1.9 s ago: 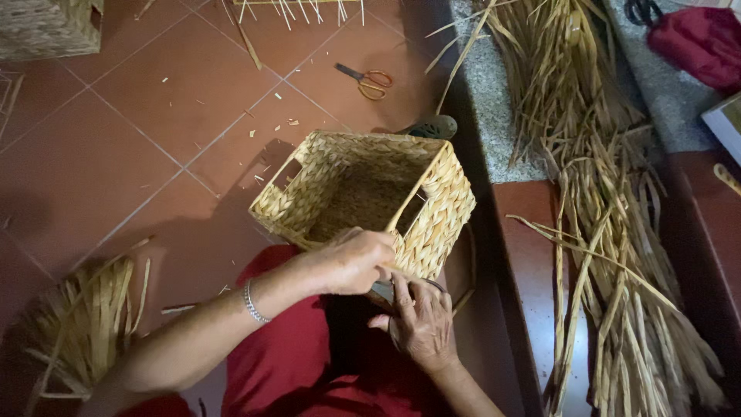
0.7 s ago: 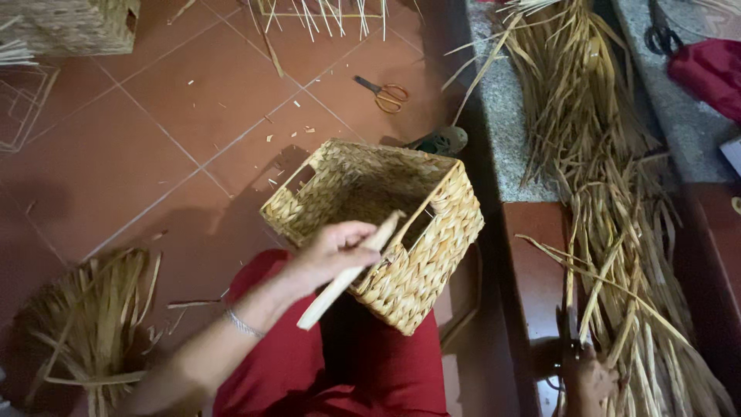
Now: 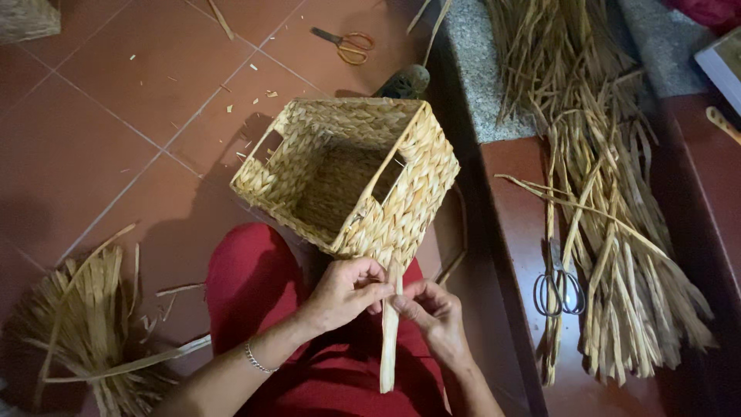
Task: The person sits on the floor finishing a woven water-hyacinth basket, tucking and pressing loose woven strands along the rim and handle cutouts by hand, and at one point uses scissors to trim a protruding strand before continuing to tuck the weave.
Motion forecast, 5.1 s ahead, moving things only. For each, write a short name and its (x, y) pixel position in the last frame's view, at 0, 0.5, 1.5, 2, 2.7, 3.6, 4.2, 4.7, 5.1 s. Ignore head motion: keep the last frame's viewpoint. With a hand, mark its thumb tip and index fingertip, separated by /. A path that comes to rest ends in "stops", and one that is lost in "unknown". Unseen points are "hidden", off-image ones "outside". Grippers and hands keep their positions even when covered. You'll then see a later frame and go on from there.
woven water-hyacinth basket: (345, 183) (345, 183) (345, 183) (345, 183) (345, 183) (332, 230) stops
short pale hyacinth strip: (390, 328) (389, 315) (376, 285) (397, 291) (411, 302) (404, 261) (392, 260) (388, 231) (408, 262)
thin hyacinth sliver: hidden hidden (475, 317) (491, 343) stops
left hand: (389, 289)/(386, 288) (387, 296)/(383, 299) (354, 283)/(351, 276) (350, 282)/(367, 280) (353, 293)/(352, 274) (317, 304)/(315, 281) (375, 220)/(374, 215) (369, 223)/(371, 216) (365, 229)/(373, 216)
right hand: (399, 299)/(399, 299) (400, 303)/(397, 300) (486, 313)/(500, 301) (447, 297)/(434, 289) (464, 293)/(453, 288) (408, 270)/(410, 260) (395, 266)/(398, 255) (384, 229)/(390, 218) (381, 243)/(382, 221)

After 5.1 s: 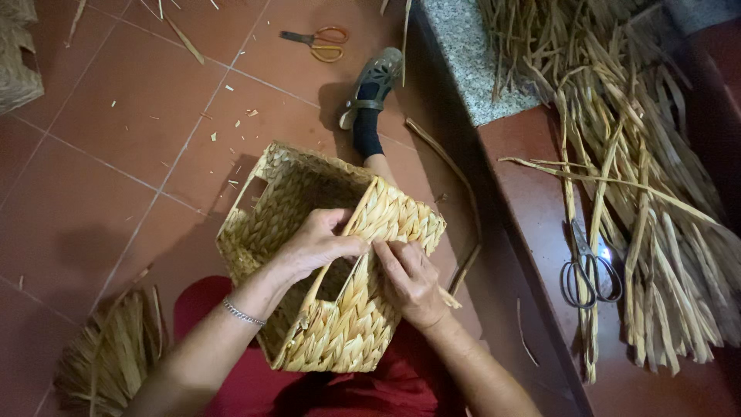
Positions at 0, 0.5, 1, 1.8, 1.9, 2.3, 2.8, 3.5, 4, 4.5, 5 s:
short pale hyacinth strip: (415, 275) (408, 267) (416, 272) (451, 272) (449, 274) (449, 266) (423, 266) stops
left hand: (364, 245)/(371, 228) (368, 244)/(372, 230) (371, 245)/(378, 230) (381, 244)/(395, 236) (387, 245)/(400, 237) (391, 245)/(394, 239) (393, 254)/(396, 252) (392, 246)/(396, 242) (386, 263)/(392, 254) (398, 256)/(394, 249) (391, 259)/(394, 251)
right hand: (383, 258)/(377, 239) (389, 252)/(385, 237) (389, 259)/(386, 242) (406, 248)/(414, 239) (409, 251)/(415, 240) (417, 257)/(422, 249) (442, 278)/(441, 264) (447, 274)/(447, 262) (451, 274)/(451, 262) (449, 279)/(447, 264) (447, 280)/(445, 264)

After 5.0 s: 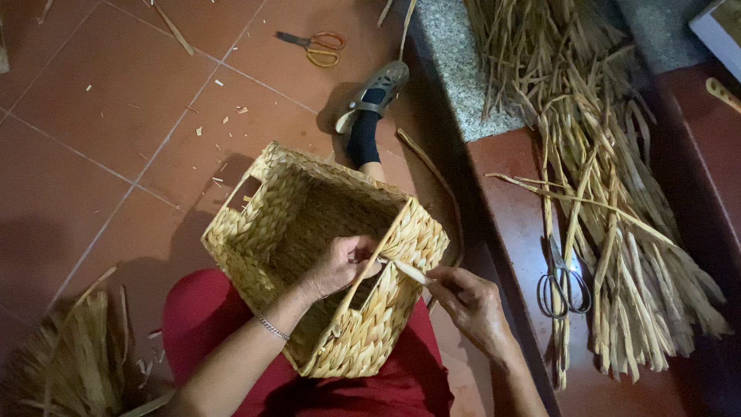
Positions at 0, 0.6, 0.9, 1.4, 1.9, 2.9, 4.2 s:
short pale hyacinth strip: (411, 272) (412, 276) (412, 277) (413, 282) (397, 328) (364, 326) (344, 226)
left hand: (378, 265)/(381, 258) (385, 265)/(380, 262) (379, 265)/(377, 264) (383, 267)/(377, 261) (386, 287)/(381, 263) (382, 278)/(387, 268) (352, 234)/(353, 212)
right hand: (432, 288)/(432, 273) (433, 295)/(432, 278) (434, 298)/(435, 280) (436, 306)/(433, 292) (377, 322)/(375, 313) (398, 282)/(396, 265) (396, 263)/(402, 266)

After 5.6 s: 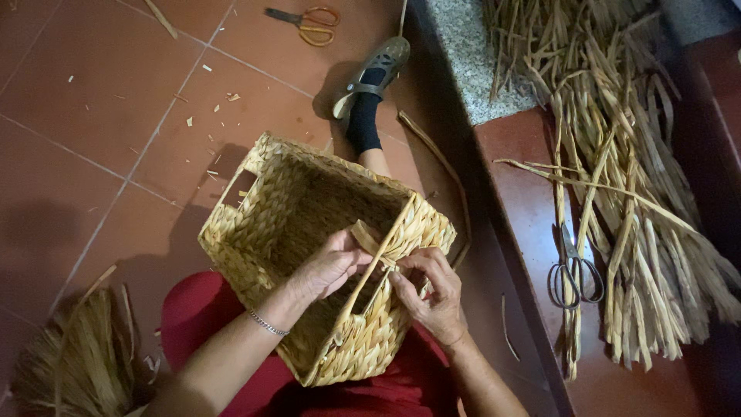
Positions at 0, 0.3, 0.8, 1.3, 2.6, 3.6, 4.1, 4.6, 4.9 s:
short pale hyacinth strip: (366, 239) (368, 239) (368, 241) (372, 244) (374, 255) (418, 289) (424, 298) (418, 300) (401, 281)
left hand: (373, 257)/(374, 243) (378, 263)/(380, 243) (379, 267)/(382, 250) (382, 267)/(380, 253) (381, 269)/(377, 255) (390, 271)/(388, 253) (389, 271)/(387, 251) (385, 270)/(380, 260) (390, 273)/(386, 259)
right hand: (395, 276)/(403, 263) (396, 275)/(404, 263) (397, 275)/(405, 263) (400, 276)/(405, 263) (393, 285)/(403, 273) (451, 310)/(456, 313) (465, 325)/(467, 328) (457, 331)/(458, 309) (405, 292)/(411, 282)

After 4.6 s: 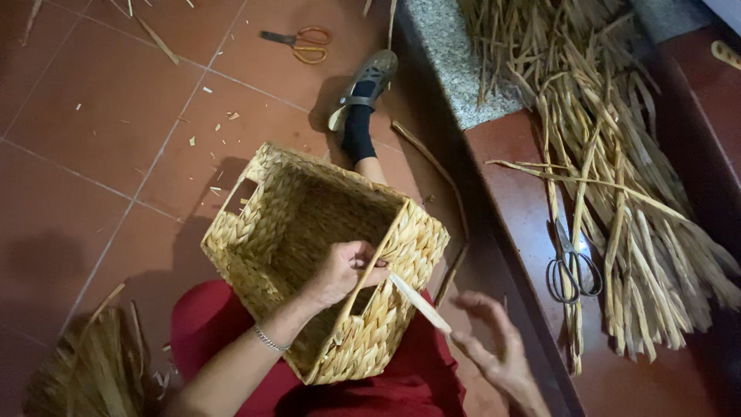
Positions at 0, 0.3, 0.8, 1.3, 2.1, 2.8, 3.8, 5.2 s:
short pale hyacinth strip: (419, 302) (401, 284) (399, 288) (399, 289) (381, 289) (369, 262) (362, 253) (373, 266)
left hand: (386, 274)/(381, 265) (390, 276)/(386, 263) (388, 272)/(385, 268) (385, 295)/(379, 262) (370, 266)/(381, 266) (353, 250)/(367, 252) (337, 245)/(335, 238) (385, 275)/(382, 267)
right hand: (459, 331)/(459, 309) (405, 294)/(412, 285) (407, 302)/(410, 310) (409, 310)/(411, 311) (395, 271)/(401, 263) (394, 270)/(403, 264) (394, 280)/(409, 277) (396, 282)/(404, 279)

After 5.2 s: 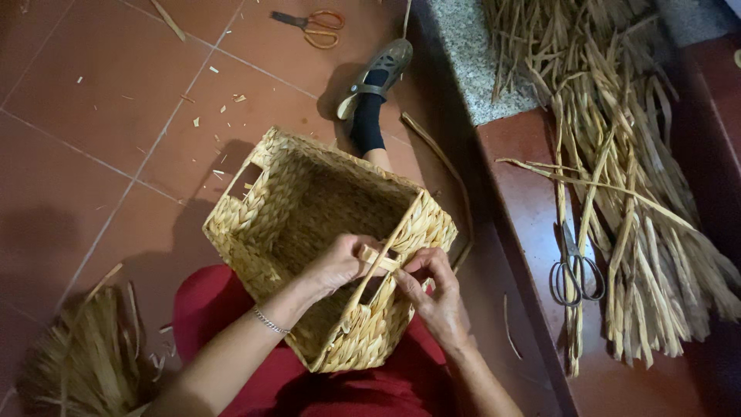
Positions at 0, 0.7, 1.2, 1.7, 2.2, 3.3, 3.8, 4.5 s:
short pale hyacinth strip: (376, 259) (398, 281) (414, 306) (402, 293) (394, 295) (353, 259) (360, 274) (367, 262)
left hand: (387, 269)/(384, 260) (378, 275)/(385, 261) (371, 258)/(389, 265) (398, 266)/(385, 263) (396, 273)/(387, 270) (351, 259)/(360, 252) (357, 278)/(357, 271) (357, 264)/(362, 259)
right hand: (399, 277)/(408, 274) (417, 295)/(417, 298) (445, 333)/(438, 332) (399, 307)/(392, 317) (391, 311)/(407, 328) (404, 306)/(386, 289) (389, 294)/(402, 289) (389, 291)/(402, 293)

